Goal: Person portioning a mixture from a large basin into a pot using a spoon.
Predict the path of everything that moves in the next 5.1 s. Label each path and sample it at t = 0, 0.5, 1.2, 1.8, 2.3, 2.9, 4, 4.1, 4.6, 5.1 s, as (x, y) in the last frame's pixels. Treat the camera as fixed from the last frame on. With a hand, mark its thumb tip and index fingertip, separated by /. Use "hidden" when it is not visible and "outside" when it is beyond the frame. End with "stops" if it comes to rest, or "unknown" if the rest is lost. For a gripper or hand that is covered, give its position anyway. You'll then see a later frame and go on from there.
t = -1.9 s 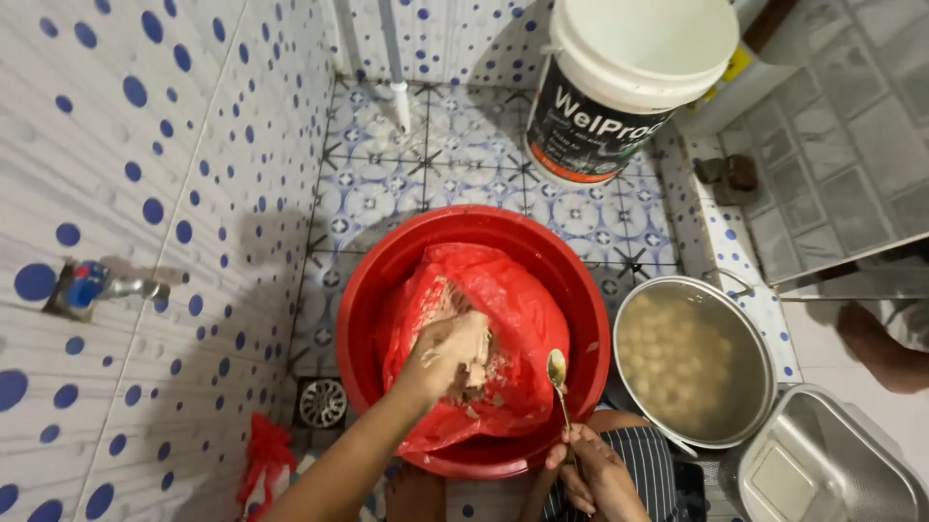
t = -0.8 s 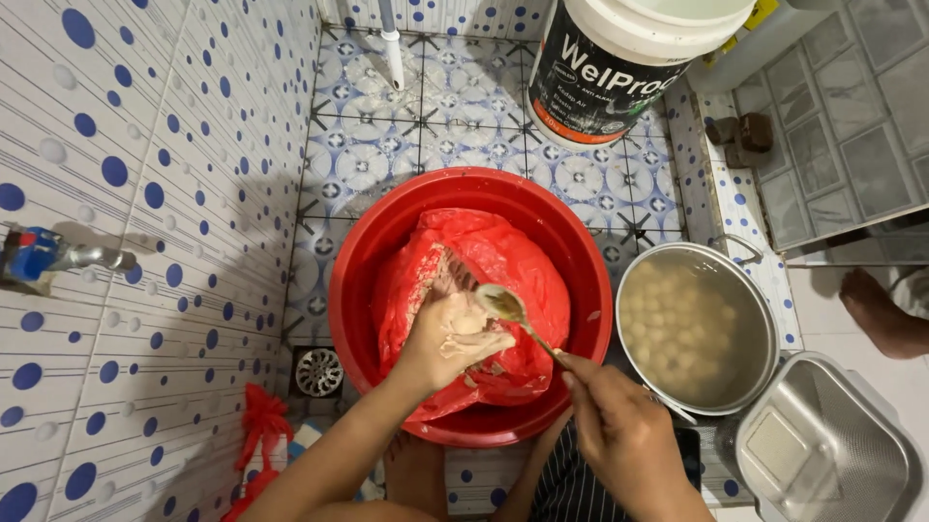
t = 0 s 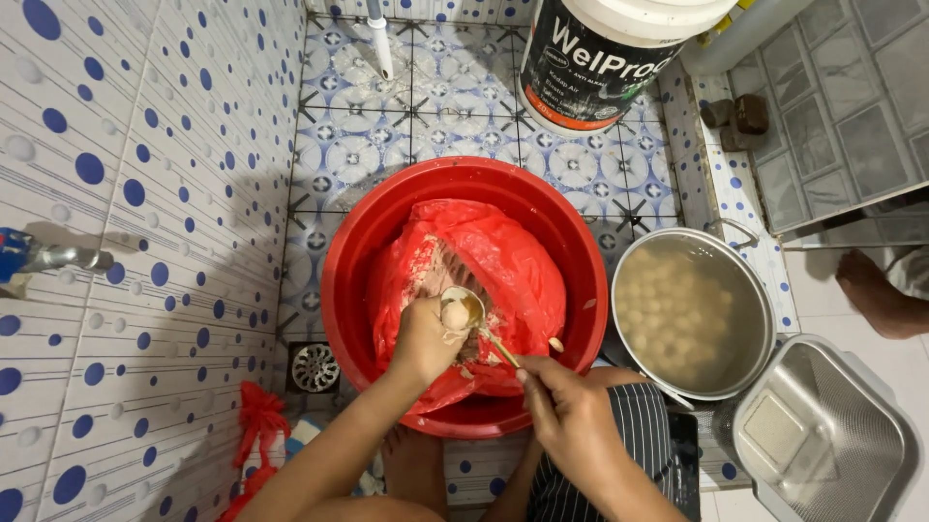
gold metal spoon: (488, 335) (574, 331) (692, 333) (494, 352) (513, 375) (472, 388) (479, 370) (475, 370) (458, 374) (496, 358)
handful of beige meatball paste: (453, 325) (438, 333) (448, 328) (464, 332) (471, 348) (433, 366) (442, 335) (439, 336) (427, 336) (447, 329)
left hand: (470, 326)/(466, 331) (439, 322)/(441, 327) (474, 330)/(457, 338) (466, 273)/(501, 290) (477, 295)/(495, 298) (439, 307)/(448, 301) (432, 274)/(456, 295) (432, 278)/(439, 302) (419, 286)/(436, 294) (428, 290)/(468, 293)
right hand: (522, 381)/(512, 363) (599, 367)/(586, 362) (701, 368)/(696, 359) (520, 387)/(508, 377) (529, 412)/(519, 391) (494, 440)/(488, 411) (504, 405)/(491, 388) (498, 407)/(484, 392) (492, 424)/(476, 393) (514, 403)/(502, 366)

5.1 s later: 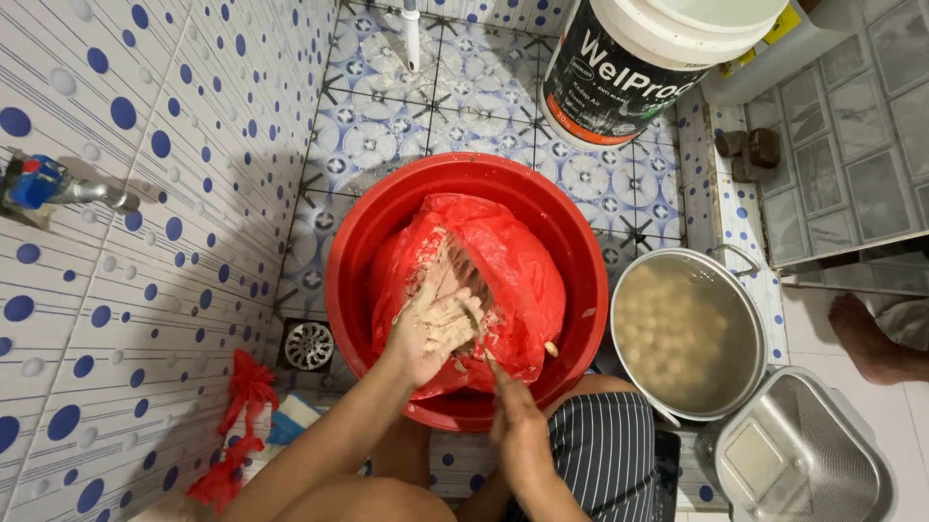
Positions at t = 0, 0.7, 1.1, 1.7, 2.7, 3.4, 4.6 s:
gold metal spoon: (489, 357) (478, 372) (486, 363) (531, 339) (532, 332) stops
handful of beige meatball paste: (446, 322) (451, 339) (451, 351) (436, 313) (457, 322) stops
left hand: (431, 281)/(469, 290) (423, 276)/(479, 308) (465, 306)/(457, 323) (460, 300)/(454, 295) (472, 317)/(478, 309) (478, 311)/(460, 329) (488, 336)/(485, 314)
right hand: (503, 403)/(495, 365) (499, 401)/(487, 386) (526, 400)/(509, 370) (552, 382)/(543, 361) (548, 369)/(539, 350) stops

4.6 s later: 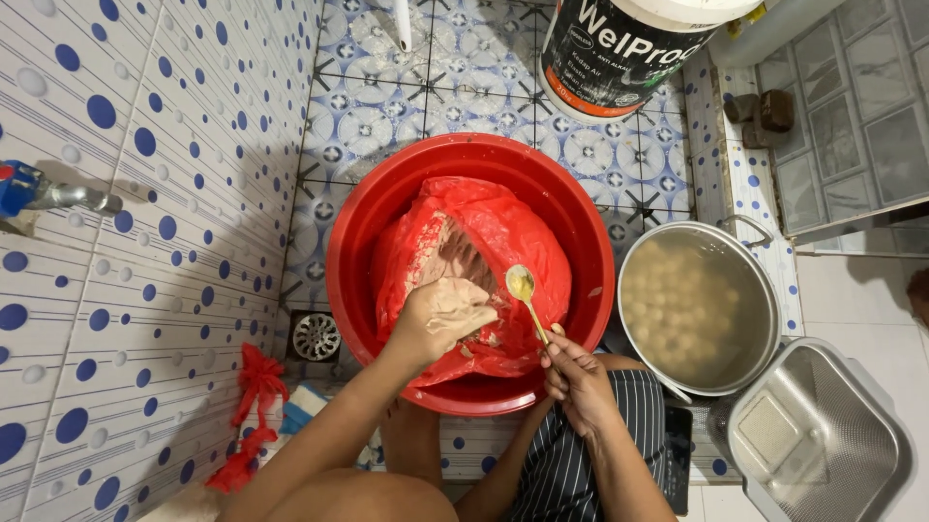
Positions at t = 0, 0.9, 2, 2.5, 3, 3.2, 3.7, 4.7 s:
gold metal spoon: (533, 313) (534, 313) (510, 318) (499, 328) (486, 347) (545, 342) (728, 364) (734, 348)
handful of beige meatball paste: (459, 304) (462, 309) (465, 318) (462, 320) (457, 330) (443, 338) (445, 342) (449, 343)
left hand: (488, 322)/(485, 300) (492, 330)/(488, 306) (498, 341)/(494, 311) (493, 334)/(481, 331) (471, 330)/(462, 334) (454, 339)/(445, 347) (462, 347)/(452, 349) (468, 349)/(448, 359)
right hand: (551, 351)/(541, 332) (551, 350)/(542, 333) (549, 369)/(541, 340) (537, 382)/(528, 351) (522, 383)/(507, 376) (578, 383)/(563, 374) (733, 400)/(732, 384) (747, 380)/(738, 365)

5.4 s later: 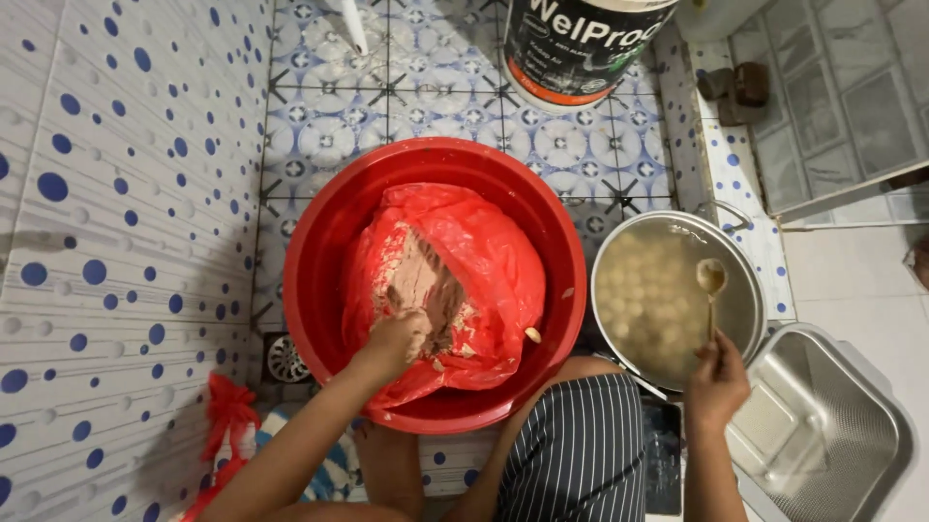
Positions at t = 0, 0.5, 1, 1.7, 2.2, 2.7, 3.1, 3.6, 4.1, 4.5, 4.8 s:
gold metal spoon: (711, 304) (593, 298) (583, 295) (578, 301) (579, 298) (576, 298) (571, 297) (520, 286) (489, 270) (480, 279) (471, 282)
handful of beige meatball paste: (414, 334) hidden hidden hidden (423, 354) (416, 326) (389, 303) (396, 304) (428, 296) (432, 300) (439, 301)
left hand: (416, 343)/(423, 339) (422, 337)/(434, 303) (436, 363)/(442, 333) (438, 367)/(438, 367) (438, 390)/(421, 345) (416, 340)/(426, 330) (415, 314)/(417, 307) (405, 288)/(404, 283) (423, 275)/(424, 278) (430, 285)/(432, 276) (427, 286)/(433, 280)
right hand: (715, 347)/(717, 334) (601, 349)/(604, 331) (593, 343)/(591, 325) (585, 346)/(586, 322) (588, 345)/(588, 321) (588, 342)/(585, 323) (587, 337)/(583, 318) (537, 319)/(532, 302) (518, 303)/(509, 288) (512, 317)/(499, 297) (508, 320)/(494, 302)

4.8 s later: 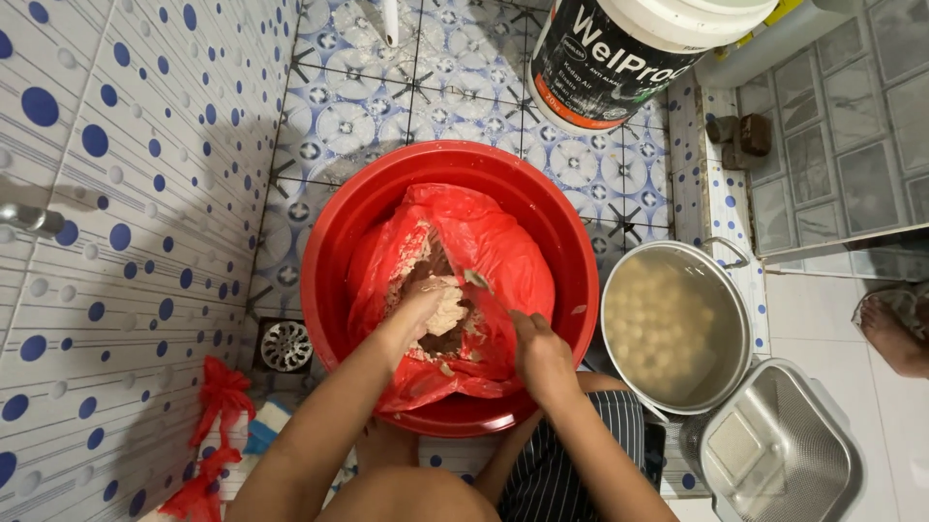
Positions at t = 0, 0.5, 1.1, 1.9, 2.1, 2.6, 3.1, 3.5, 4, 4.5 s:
gold metal spoon: (493, 294) (492, 291) (510, 290) (489, 295) (486, 295) (479, 324) (475, 346) (487, 298) (464, 336) (511, 290)
handful of beige meatball paste: (444, 307) (443, 300) (443, 298) (441, 294) (439, 294) (429, 315) (415, 326) (415, 327) (412, 313) (419, 325)
left hand: (435, 292)/(441, 286) (444, 279)/(447, 270) (448, 279)/(446, 278) (437, 283)/(437, 281) (437, 280)/(438, 280) (427, 274)/(449, 299) (424, 292)/(439, 301) (432, 312)/(420, 306) (421, 287)/(428, 297) (449, 324)/(430, 320)
right hand: (528, 336)/(514, 316) (526, 337)/(512, 314) (535, 325)/(527, 309) (514, 326)/(505, 312) (511, 326)/(500, 313) (505, 352)/(493, 334) (522, 383)/(506, 356) (516, 337)/(504, 317) (490, 363)/(479, 353) (528, 324)/(531, 319)

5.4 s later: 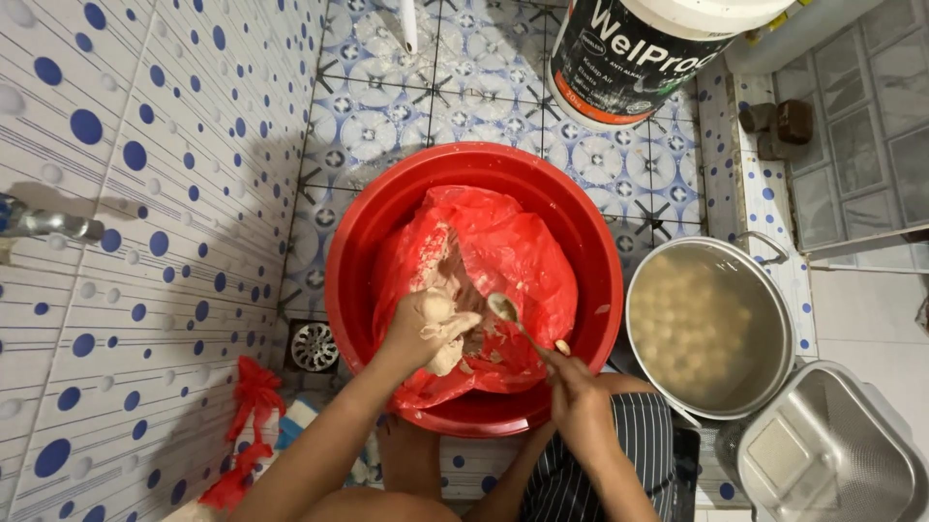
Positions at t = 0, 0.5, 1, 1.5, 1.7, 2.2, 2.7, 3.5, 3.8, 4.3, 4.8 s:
gold metal spoon: (523, 332) (552, 305) (548, 306) (548, 307) (548, 306) (619, 273) (572, 291) (540, 310) (565, 302) (539, 311) (516, 322)
handful of beige meatball paste: (444, 328) (464, 326) (467, 325) (467, 317) (462, 316) (469, 309) (477, 308) (483, 305) (483, 301) (490, 309) (479, 303)
left hand: (475, 324)/(447, 331) (493, 334)/(495, 315) (490, 327)/(483, 315) (500, 332)/(491, 306) (497, 320)/(467, 323) (495, 322)/(500, 291) (507, 314)/(470, 320) (523, 319)/(487, 326) (518, 296)/(495, 316) (529, 329)/(520, 316) (511, 318)/(498, 320)
right hand: (557, 378)/(543, 346) (568, 347)/(568, 327) (564, 345)/(565, 327) (563, 345)/(564, 327) (564, 344)/(563, 327) (619, 326)/(613, 325) (593, 354)/(591, 324) (580, 373)/(574, 341) (597, 366)/(593, 336) (582, 378)/(575, 344) (555, 376)/(543, 347)

